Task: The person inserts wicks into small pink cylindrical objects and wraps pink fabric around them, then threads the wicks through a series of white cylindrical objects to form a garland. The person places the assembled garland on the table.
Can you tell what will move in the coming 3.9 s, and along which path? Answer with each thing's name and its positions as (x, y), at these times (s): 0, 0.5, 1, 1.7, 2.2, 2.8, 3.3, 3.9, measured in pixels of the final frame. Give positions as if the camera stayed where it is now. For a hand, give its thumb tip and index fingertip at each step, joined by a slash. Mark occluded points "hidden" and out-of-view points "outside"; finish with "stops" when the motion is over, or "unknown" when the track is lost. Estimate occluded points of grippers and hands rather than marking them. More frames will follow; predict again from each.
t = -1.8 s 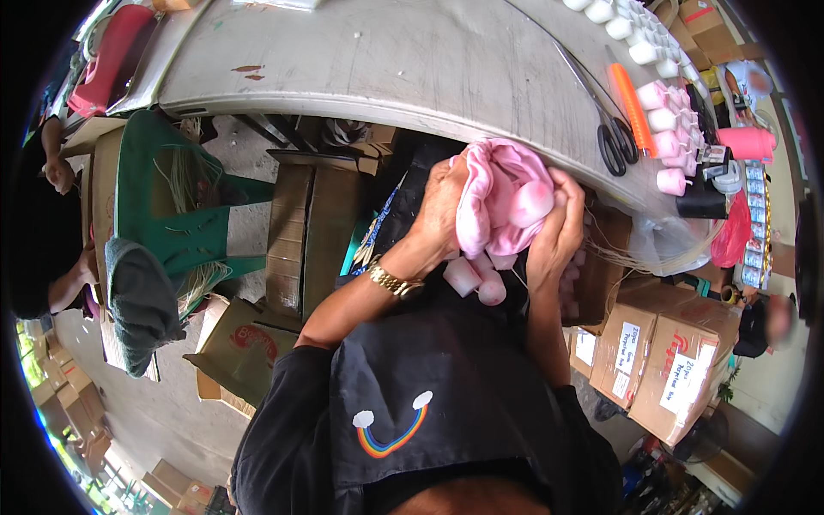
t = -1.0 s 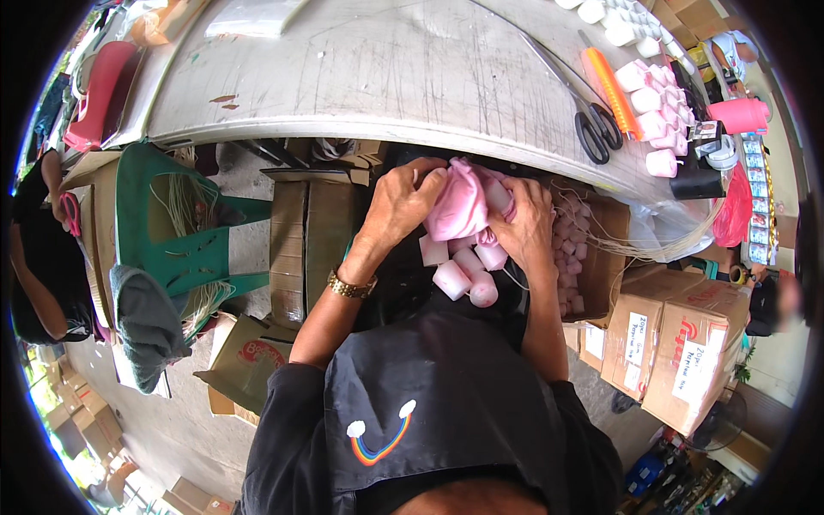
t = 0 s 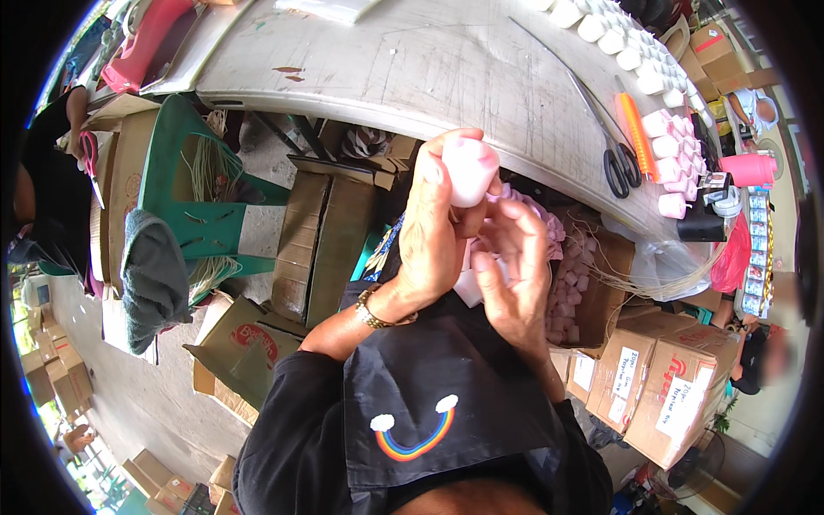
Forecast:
small pink candle: (470, 169) (462, 160) (475, 170) (484, 185) (487, 187) (486, 196) (499, 208) (502, 209)
long white wick string: (505, 265) (473, 228) (516, 222) (500, 215) (508, 210) (511, 226) (513, 265) (512, 247)
left hand: (425, 155)/(472, 131) (421, 155)/(461, 122) (432, 158)/(485, 153) (451, 172)/(488, 164) (460, 178)/(484, 163) (488, 209)/(483, 160) (506, 224)/(497, 171) (501, 219)/(506, 172)
right hand: (475, 250)/(504, 200) (485, 232)/(489, 230) (521, 230)/(532, 219) (511, 217)/(513, 215) (518, 216)/(520, 210) (516, 227)/(522, 213) (521, 239)/(528, 224) (516, 239)/(521, 237)

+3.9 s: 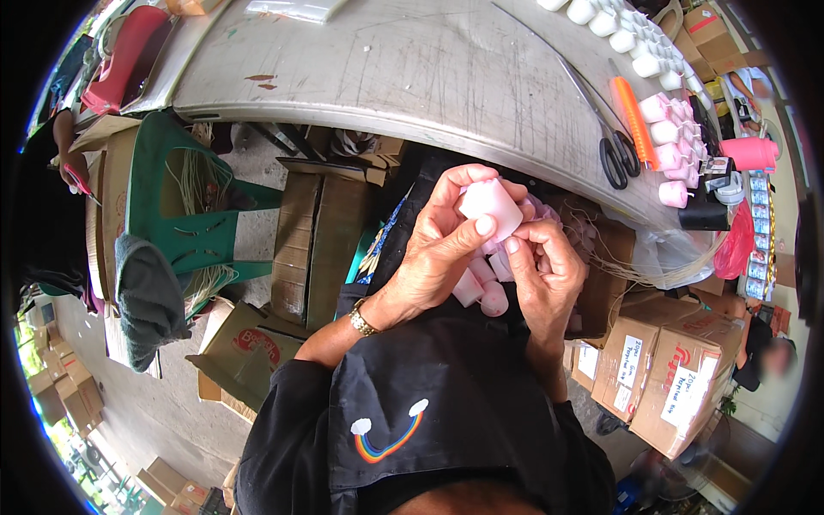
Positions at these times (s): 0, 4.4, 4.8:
long white wick string: (506, 245) hidden (800, 302)
garland of strung pink candles: (483, 282) hidden (596, 233)

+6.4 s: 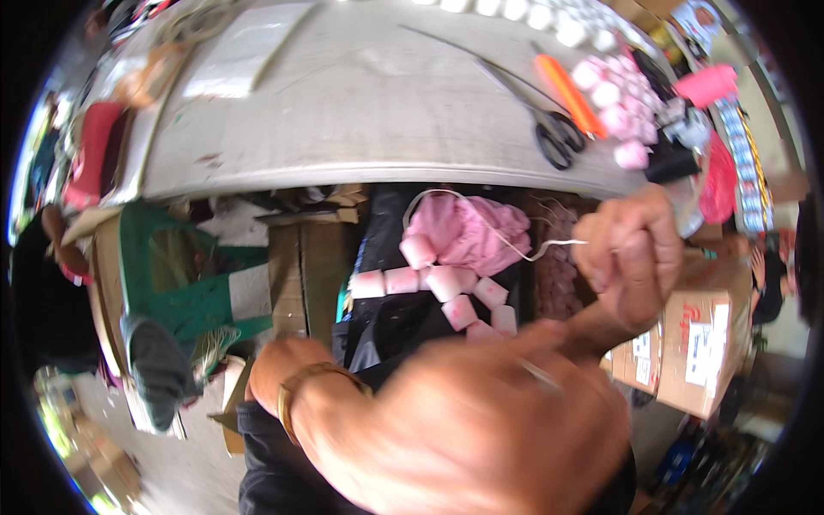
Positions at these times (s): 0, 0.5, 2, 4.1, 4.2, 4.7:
pink cloth: (471, 232) (471, 232) (488, 231) (469, 233) stops
small pink candle: hidden hidden hidden (475, 261) (460, 246) (469, 262)
long white wick string: (530, 256) (520, 270) (357, 228) (373, 246) stops
left hand: (592, 365)/(610, 342) (511, 264)/(515, 263) (512, 224)/(510, 229) (448, 249)/(459, 226) (439, 233)/(453, 213) (449, 231)/(468, 216)
right hand: (641, 233)/(626, 228) (568, 242)/(563, 243) (555, 258)/(548, 249) (501, 197)/(510, 175) (518, 207)/(523, 170) (480, 214)/(482, 192)

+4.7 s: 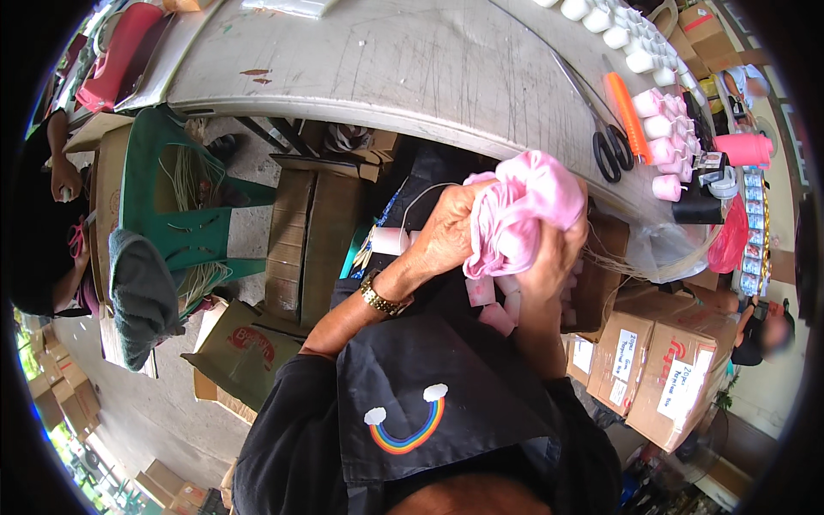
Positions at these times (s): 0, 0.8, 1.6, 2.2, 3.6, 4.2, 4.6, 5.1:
pink cloth: (521, 212) (495, 215) (463, 202) (472, 215) (427, 198) stops
small pink candle: (512, 245) hidden hidden (483, 197) (478, 173) (445, 158) (449, 168) (457, 172)
long white wick string: (418, 197) (418, 197) (418, 197) (418, 197) hidden (501, 259) (485, 191) (505, 211)
left hand: (503, 209)/(522, 199) (498, 228)/(498, 194) (451, 181)/(479, 181) (462, 171)/(479, 176) (446, 155)/(476, 156) (386, 135)/(455, 134) (397, 139)/(468, 139) (402, 146)/(470, 143)
right hand: (536, 201)/(537, 180) (530, 228)/(537, 196) (464, 226)/(471, 202) (507, 223)/(519, 185) (479, 211)/(511, 186) (547, 192)/(544, 181) (488, 201)/(497, 185) (484, 189)/(488, 179)

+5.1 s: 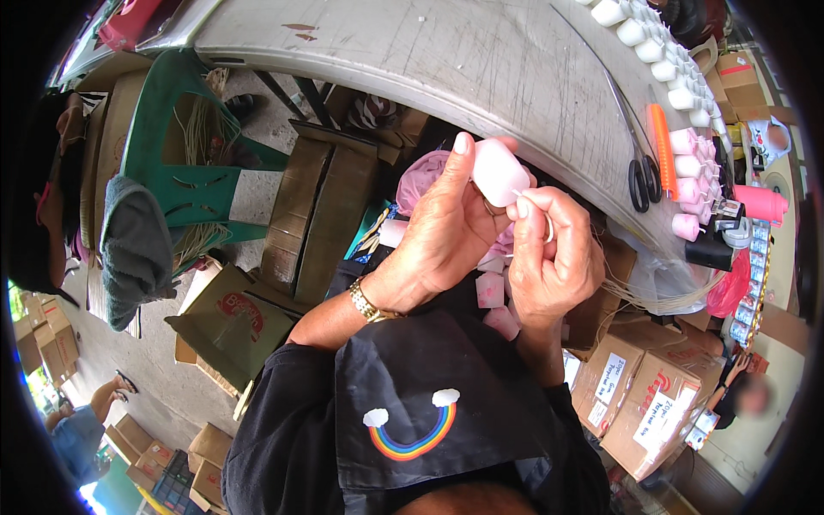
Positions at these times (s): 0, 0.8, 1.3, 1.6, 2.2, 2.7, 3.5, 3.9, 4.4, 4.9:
small pink candle: (498, 173) (489, 170) (491, 178) (504, 194) (505, 193) (514, 202) (516, 206) (505, 244) (522, 228) (522, 228)
long white wick string: (541, 221) (515, 206) (521, 215) (505, 250) (520, 232) (508, 263) (502, 256) (510, 282) (518, 310) (543, 295)
left hand: (448, 134)/(515, 145) (452, 145)/(489, 135) (477, 169)/(488, 136) (504, 193)/(503, 149) (510, 199)/(509, 154) (521, 207)/(513, 156) (517, 200)/(524, 158) (537, 235)/(546, 230) (667, 414)/(662, 405) (672, 318)/(658, 332)
right hand: (526, 196)/(534, 187) (520, 203)/(524, 188) (520, 221)/(526, 198) (530, 221)/(529, 213) (522, 231)/(535, 214) (530, 221)/(533, 218) (533, 224)/(544, 211) (554, 245)/(557, 238) (546, 273)/(546, 275) (542, 272)/(547, 272)

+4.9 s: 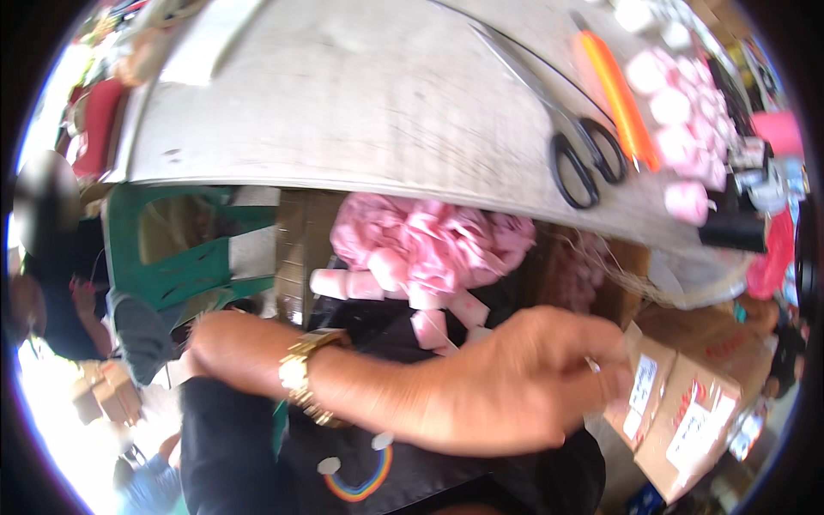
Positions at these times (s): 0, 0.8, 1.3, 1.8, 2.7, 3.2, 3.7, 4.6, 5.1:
pink cloth: (434, 238) (445, 215) (531, 232) (432, 241) (427, 251) (440, 254) (455, 269) (427, 249) (425, 242)
small pink candle: hidden (512, 238) (651, 325) (413, 272) (417, 255) (432, 261) (445, 266) hidden hidden
long white wick string: (451, 342) (402, 327) (354, 359) (354, 359) hidden hidden hidden hidden hidden
left hand: (623, 385)/(608, 396) (393, 206)/(429, 217) (376, 240)/(406, 259) (390, 299)/(399, 242) (369, 312)/(373, 255) (421, 312)/(413, 264) (414, 316)/(419, 260) (401, 290)/(400, 236) (407, 280)/(406, 235)
right hand: (558, 271)/(564, 268) (499, 257)/(515, 215) (633, 375)/(626, 269) (397, 295)/(409, 241) (481, 305)/(456, 229) (386, 308)/(418, 287) (440, 281)/(455, 211) (362, 323)/(333, 312) (352, 312)/(337, 310)

